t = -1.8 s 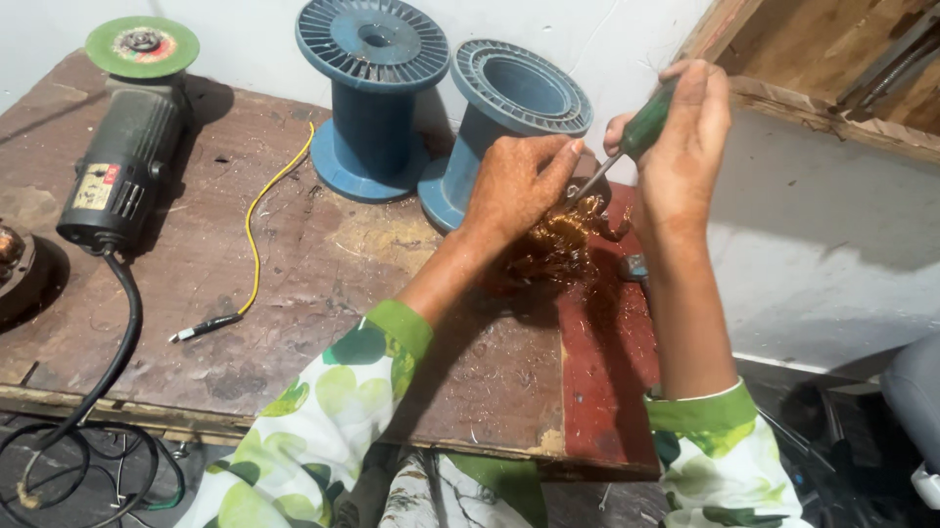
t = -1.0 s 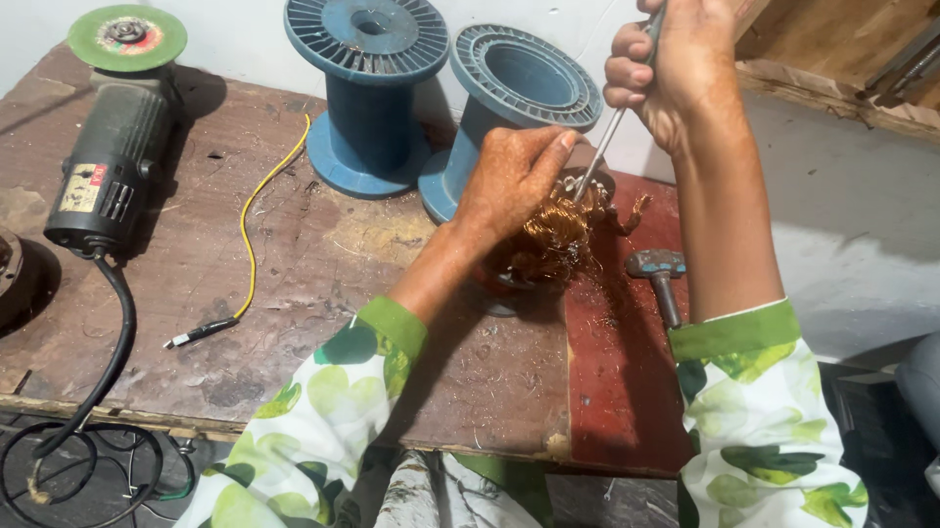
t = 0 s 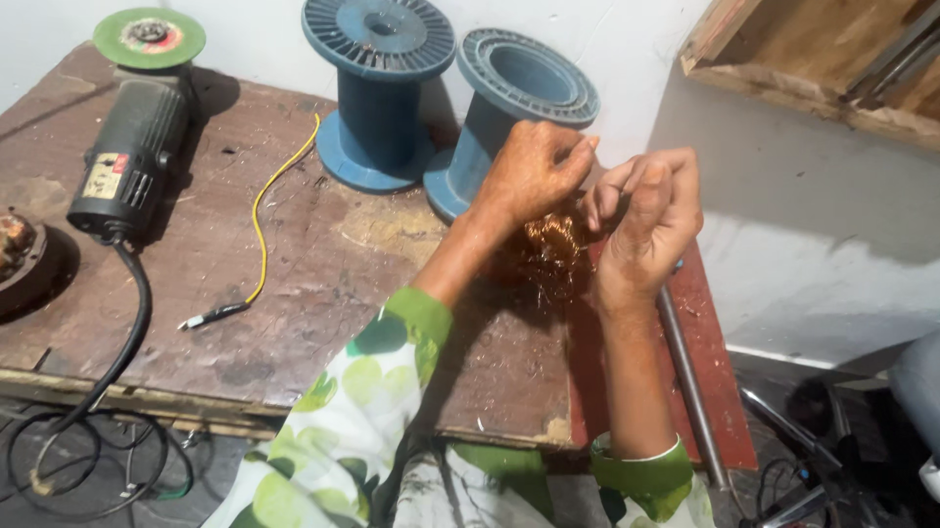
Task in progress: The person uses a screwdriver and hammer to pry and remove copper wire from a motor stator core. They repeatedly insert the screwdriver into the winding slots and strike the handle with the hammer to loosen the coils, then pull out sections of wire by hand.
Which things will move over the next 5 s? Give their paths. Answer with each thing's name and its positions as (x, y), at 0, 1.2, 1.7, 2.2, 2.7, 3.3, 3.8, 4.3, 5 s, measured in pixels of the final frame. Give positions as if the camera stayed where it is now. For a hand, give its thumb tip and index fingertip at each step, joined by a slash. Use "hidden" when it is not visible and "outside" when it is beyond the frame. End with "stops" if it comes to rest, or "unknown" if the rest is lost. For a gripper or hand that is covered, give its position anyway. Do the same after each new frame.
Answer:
green-handled screwdriver: (617, 198) (627, 175) (594, 152) (606, 168) (626, 140) (595, 202) (706, 203) (561, 303) (540, 302)
stator core with loose, tangled copper windings: (552, 217) (547, 201) (537, 189) (530, 201) (541, 190) (539, 209) (539, 186) (545, 194) (538, 195)
left hand: (592, 139)/(576, 170) (646, 110)/(610, 159) (590, 33)/(602, 119) (627, 99)/(592, 159) (589, 154)/(611, 131) (606, 181)/(608, 153) (591, 140)/(588, 131) (597, 158)/(593, 150) (597, 159)/(593, 153)
right hand: (660, 168)/(631, 197) (715, 67)/(666, 120) (637, 0)/(606, 66) (693, 63)/(642, 114) (705, 9)/(670, 79) (656, 153)/(614, 191) (889, 160)/(788, 182) (615, 272)/(603, 270) (554, 209)/(574, 177)

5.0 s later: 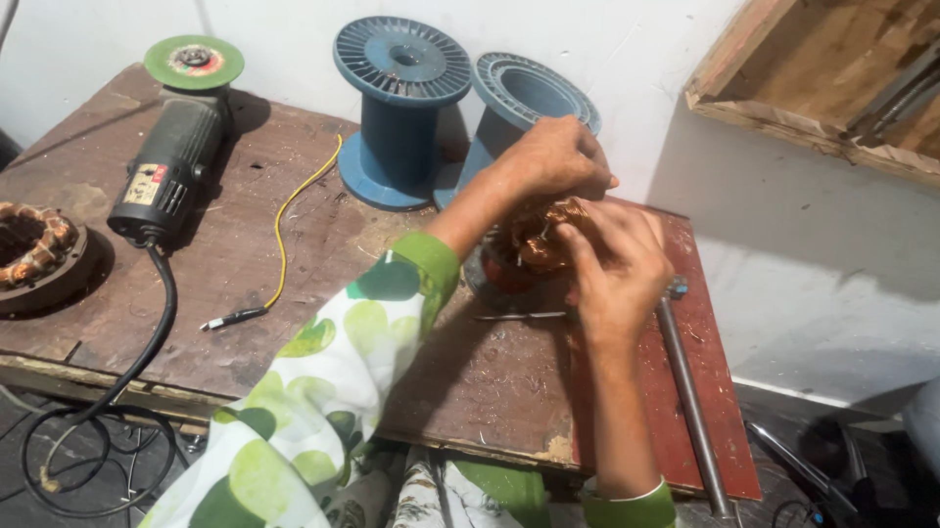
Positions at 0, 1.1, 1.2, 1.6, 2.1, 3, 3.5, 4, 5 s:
stator core with loose, tangled copper windings: (546, 217) (561, 223) (556, 220) (552, 233) (560, 208) (555, 215) (548, 220) (554, 216) (561, 233)
left hand: (604, 185)/(601, 180) (617, 182)/(579, 175) (617, 179)/(576, 171) (617, 200)/(567, 194) (590, 186)/(559, 178) (596, 194)/(565, 179) (581, 204)/(566, 185) (599, 188)/(559, 161) (584, 168)/(567, 181)
right hand: (561, 230)/(581, 200) (585, 225)/(593, 223) (577, 234)/(586, 234) (570, 244)/(578, 248) (572, 213)/(571, 225) (555, 223)/(577, 229) (541, 236)/(553, 231) (595, 233)/(612, 211) (602, 231)/(606, 222)

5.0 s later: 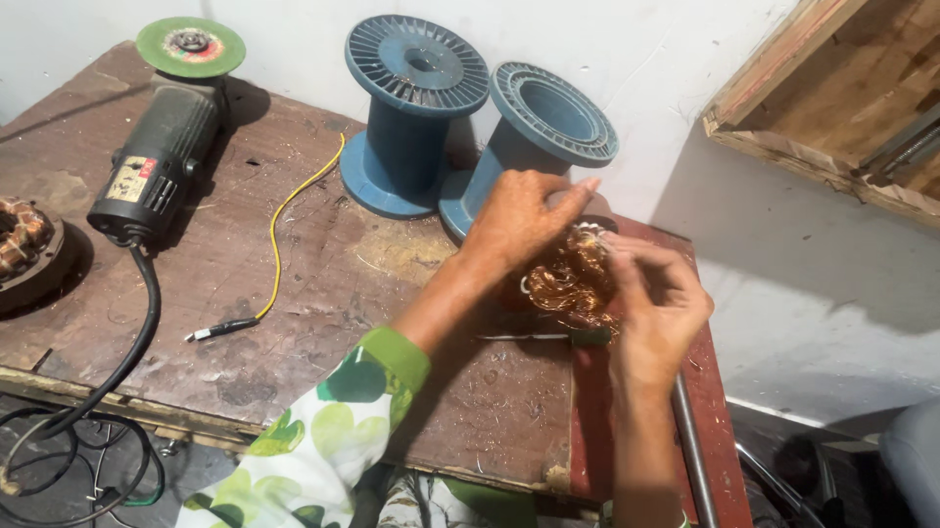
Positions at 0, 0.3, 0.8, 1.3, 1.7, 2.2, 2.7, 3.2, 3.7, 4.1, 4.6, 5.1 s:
green-handled screwdriver: (552, 336) (552, 336) (552, 336) (552, 336) (552, 336) (552, 336) (552, 336) (552, 336) (552, 336) (552, 336) (558, 329) (686, 359)
stator core with loose, tangled copper windings: (566, 249) (561, 247) (559, 242) (563, 235) (576, 231) (559, 230) (563, 237) (560, 234) (553, 239) (555, 228) (554, 222) (554, 229)
left hand: (594, 187)/(574, 196) (583, 177)/(562, 190) (587, 175)/(565, 172) (595, 171)/(558, 190) (596, 224)/(576, 206) (607, 202)/(566, 210) (619, 213)/(577, 212) (563, 202)/(558, 216) (583, 184)/(554, 217) (597, 172)/(563, 204) (589, 165)/(561, 196) (572, 197)/(553, 192)
right hand: (611, 255)/(615, 245) (648, 230)/(636, 230) (627, 256)/(622, 253) (649, 273)/(657, 252) (573, 265)/(581, 257) (577, 248)/(584, 259) (605, 272)/(620, 257) (578, 246)/(583, 242) (574, 257)/(593, 231) (623, 294)/(629, 274) (581, 335)/(582, 317) (695, 363)/(719, 317)

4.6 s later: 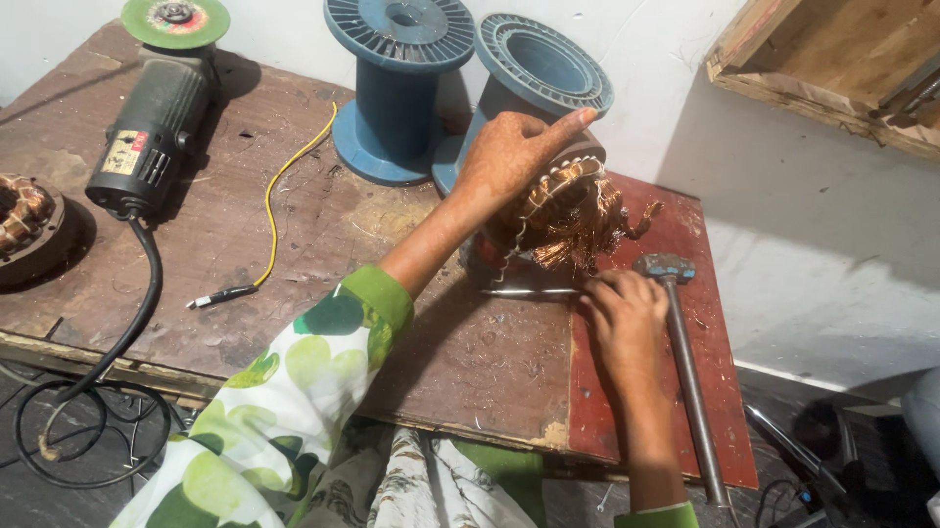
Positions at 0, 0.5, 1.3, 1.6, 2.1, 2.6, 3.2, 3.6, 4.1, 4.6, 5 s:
green-handled screwdriver: (558, 292) (677, 308) (708, 93) (705, 61) (703, 74) (695, 85) (681, 78) (655, 60) (683, 78) (671, 168) (682, 165)
stator core with loose, tangled copper windings: (554, 185) (554, 193) (555, 201) (550, 199) (552, 197) (553, 198) (560, 210) (556, 207) (567, 207) (555, 193) (559, 199)
left hand: (587, 123)/(562, 158) (570, 157)/(553, 155) (571, 154)/(561, 178) (565, 146)/(550, 175) (567, 145)/(557, 161) (568, 145)/(553, 156) (580, 152)/(557, 160) (563, 150)/(555, 154) (585, 140)/(567, 138) (566, 121)/(557, 148) (577, 125)/(563, 152)
right hand: (587, 301)/(587, 283) (699, 321)/(724, 273) (748, 95)/(738, 94) (742, 53)/(725, 52) (749, 72)/(730, 66) (758, 76)/(743, 72) outside outside/(675, 0) outside (842, 151)/(804, 171) (835, 50)/(797, 102)

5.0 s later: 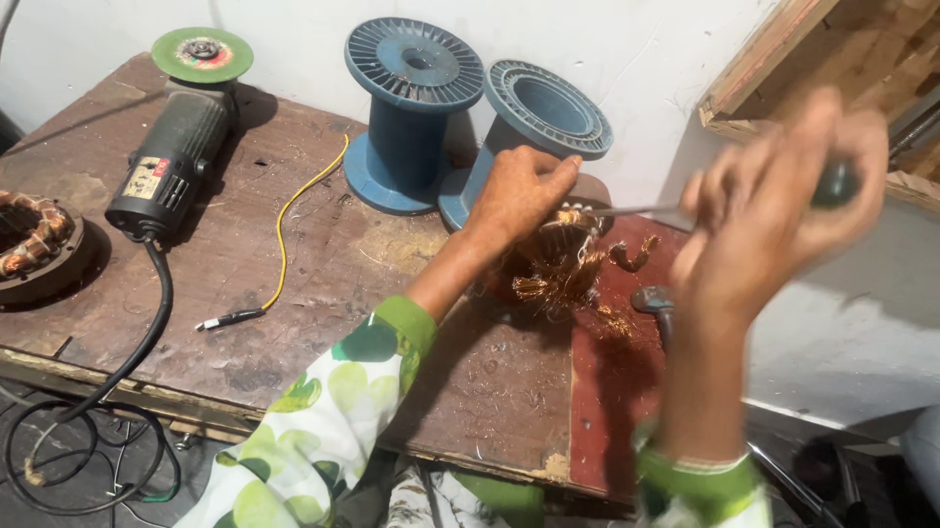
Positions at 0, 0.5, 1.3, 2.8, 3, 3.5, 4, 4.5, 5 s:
green-handled screwdriver: (684, 210) (661, 129) (669, 184) (577, 269) (670, 277) (695, 194) (657, 136) (638, 127) (645, 230)
stator core with loose, tangled copper windings: (560, 230) (566, 227) (556, 221) (563, 211) (562, 224) (555, 229) (560, 230) stops
left hand: (578, 161)/(564, 186) (579, 164)/(569, 189) (564, 158)/(552, 194) (574, 140)/(547, 176) (564, 155)/(551, 174) (553, 159)/(552, 173) (564, 164)/(559, 182) (558, 161)/(555, 178) (553, 162)/(549, 187)
right hand: (818, 104)/(785, 149) outside/(703, 31) (790, 85)/(764, 123) (543, 293)/(556, 289) (765, 320)/(731, 324) (850, 118)/(836, 82) outside/(717, 35) outside/(662, 39) (667, 184)/(662, 227)

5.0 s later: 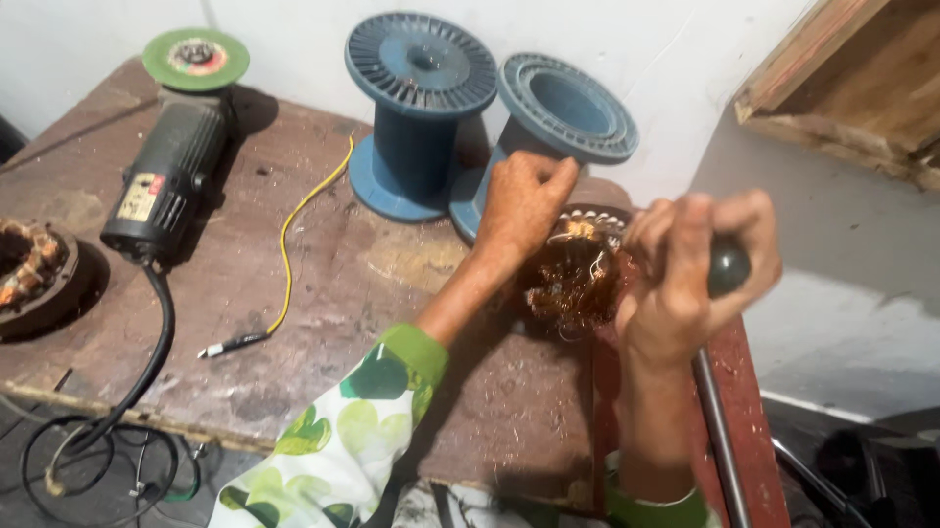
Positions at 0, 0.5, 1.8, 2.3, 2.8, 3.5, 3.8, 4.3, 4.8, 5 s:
green-handled screwdriver: (676, 246) (614, 314) (637, 158) (599, 130) (626, 244) (615, 232) (621, 291) (578, 297) (685, 219) (841, 212)
stator core with loose, tangled copper windings: (580, 235) (581, 237) (573, 219) (558, 199) (554, 214) (553, 200) (568, 221) (568, 222) (559, 206) (558, 202)
left hand: (570, 161)/(566, 187) (565, 160)/(547, 171) (585, 142)/(577, 163) (550, 126)/(546, 174) (548, 138)/(540, 174) (567, 114)/(554, 149) (585, 137)/(564, 163) (573, 143)/(552, 179) (564, 128)/(549, 159) (566, 116)/(544, 157)
right hand: (703, 198)/(695, 242) (613, 311)/(616, 318) outside/(670, 50) outside/(599, 23) (627, 183)/(612, 227) (603, 178)/(601, 212) (611, 254)/(608, 276) (556, 280)/(556, 300) (795, 162)/(742, 188) outside

